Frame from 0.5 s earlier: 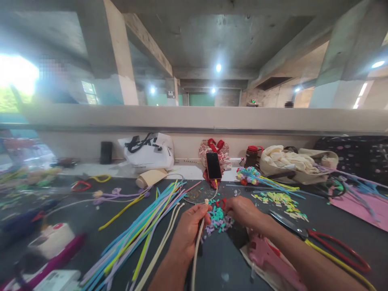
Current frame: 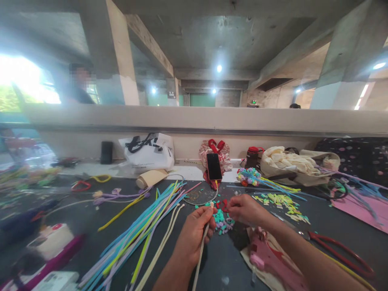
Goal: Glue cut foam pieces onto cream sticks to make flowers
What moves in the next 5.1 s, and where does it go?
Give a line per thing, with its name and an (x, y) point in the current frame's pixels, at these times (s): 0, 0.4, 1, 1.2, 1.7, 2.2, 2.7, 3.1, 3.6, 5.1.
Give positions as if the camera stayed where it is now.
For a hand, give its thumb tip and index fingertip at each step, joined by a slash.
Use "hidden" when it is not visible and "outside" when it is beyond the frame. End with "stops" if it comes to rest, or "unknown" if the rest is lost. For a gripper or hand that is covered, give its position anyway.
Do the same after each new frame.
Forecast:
cream pipe-cleaner stick: (201, 249) (208, 249) (212, 248) (212, 249) (212, 249) (212, 251) (218, 259) (230, 250) (221, 246) hidden
pink hot glue gun: (272, 259) (272, 259) (272, 259) (272, 259) (272, 259) (272, 259) (266, 251) (277, 242) (304, 218) (246, 207)
left hand: (214, 208)/(216, 213) (224, 215)/(221, 222) (229, 218)/(224, 229) (230, 221)/(225, 230) (227, 216)/(225, 227) (228, 218)/(223, 228) (239, 229)/(235, 237) (247, 249)/(246, 251) (237, 235)/(236, 240) unknown
right hand: (232, 212)/(228, 216) (230, 219)/(225, 212) (228, 220)/(229, 226) (229, 222)/(230, 226) (230, 212)/(227, 218) (228, 220)/(228, 223) (277, 269)/(273, 257) (285, 252)/(279, 251) (304, 219)/(290, 225) (237, 226)/(238, 225)

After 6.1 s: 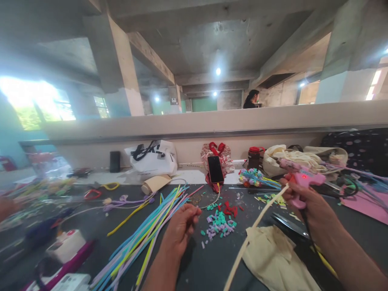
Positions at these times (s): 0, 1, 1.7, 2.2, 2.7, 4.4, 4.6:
cream pipe-cleaner stick: hidden (213, 246) (209, 249) (209, 245) (209, 246) (222, 273) (219, 273)
pink hot glue gun: hidden (252, 206) (248, 211) (247, 212) (246, 212) (279, 280) (279, 280)
left hand: (199, 210)/(198, 208) (217, 216)/(217, 220) (215, 216)/(213, 221) (216, 215)/(214, 220) (216, 214)/(213, 219) (216, 218)/(216, 223) (217, 218)/(216, 224)

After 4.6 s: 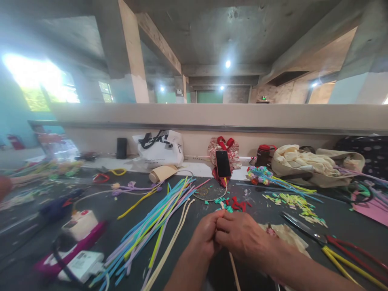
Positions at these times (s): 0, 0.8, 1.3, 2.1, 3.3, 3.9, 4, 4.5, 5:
cream pipe-cleaner stick: (233, 265) (234, 249) (231, 249) (232, 249) (233, 253) (231, 251) (230, 251) (228, 254) (227, 254)
small lilac foam piece: hidden hidden (247, 225) (249, 230) (249, 237) (247, 234) (247, 234) (246, 229) (245, 228)
left hand: (230, 212)/(230, 217) (250, 232)/(247, 229) (248, 228)/(244, 232) (249, 233)/(244, 235) (247, 237)/(244, 243) (247, 234)/(242, 243) (247, 232)/(241, 242) (249, 228)/(242, 239) (250, 229)/(240, 235)
right hand: (221, 240)/(221, 245) (263, 219)/(259, 216) (259, 228)/(257, 232) (256, 225)/(255, 231) (256, 233)/(257, 239) (255, 231)/(254, 236) (254, 229)/(254, 234) (251, 226)/(252, 232) (251, 225)/(251, 233)

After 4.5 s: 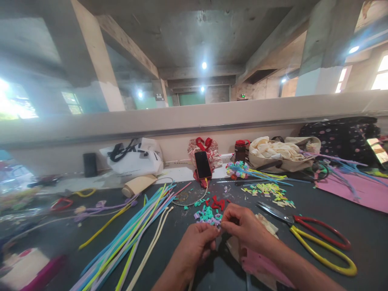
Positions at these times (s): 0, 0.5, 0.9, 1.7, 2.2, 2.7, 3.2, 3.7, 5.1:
cream pipe-cleaner stick: (200, 260) (198, 260) (197, 258) (201, 258) (200, 257) (204, 248) (213, 249) (211, 250) (209, 254)
small lilac foam piece: (219, 229) (218, 228) (216, 225) (218, 228) (216, 221) (218, 218) (217, 218) (216, 222) (219, 222)
left hand: (221, 227)/(216, 240) (221, 228)/(213, 237) (217, 223)/(210, 234) (215, 229)/(209, 238) (214, 224)/(213, 231) (217, 220)/(215, 231) (220, 219)/(220, 231) (215, 218)/(213, 219) (223, 230)/(219, 241)
right hand: (224, 224)/(225, 230) (223, 224)/(224, 231) (224, 215)/(225, 227) (220, 231)/(216, 230) (223, 232)/(213, 216) (219, 225)/(218, 223) (219, 220)/(218, 225) (217, 226)/(219, 231) (225, 222)/(217, 213)

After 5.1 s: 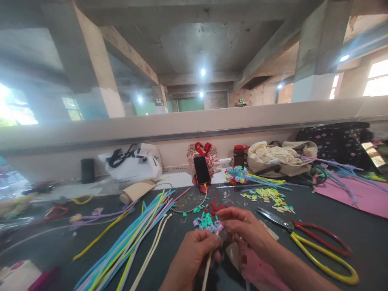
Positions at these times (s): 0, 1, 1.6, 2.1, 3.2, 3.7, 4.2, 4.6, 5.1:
cream pipe-cleaner stick: (209, 263) (210, 262) (209, 252) (212, 254) (193, 250) (173, 270) (178, 266) (170, 263) (170, 268)
small lilac foam piece: (219, 230) (222, 230) (217, 221) (218, 224) (204, 210) (181, 201) (184, 203) (173, 202) (175, 202)
left hand: (223, 238)/(218, 250) (226, 239)/(218, 247) (217, 231)/(218, 240) (221, 230)/(221, 243) (204, 220)/(205, 228) (184, 212)/(186, 213) (187, 212)/(186, 216) (178, 211)/(177, 211) (179, 211)/(179, 213)
right hand: (225, 229)/(217, 220) (225, 239)/(218, 229) (225, 224)/(225, 226) (220, 226)/(219, 232) (226, 224)/(228, 237) unknown

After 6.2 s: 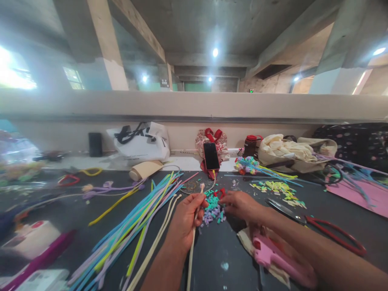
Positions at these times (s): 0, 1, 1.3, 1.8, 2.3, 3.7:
cream pipe-cleaner stick: (193, 238) (195, 240) (195, 240) (211, 240) (217, 239) (222, 243)
small lilac foam piece: (202, 187) (207, 189) (207, 189) (224, 200) (226, 201) (239, 210)
left hand: (207, 195)/(205, 201) (210, 198)/(209, 204) (210, 197)/(208, 204) (228, 210)/(225, 215) (231, 211)/(229, 222) (240, 223)/(237, 234)
right hand: (228, 210)/(220, 208) (226, 220)/(222, 222) (228, 209)/(226, 213) (229, 214)/(227, 207) (232, 213)/(231, 215) (243, 218)/(232, 207)

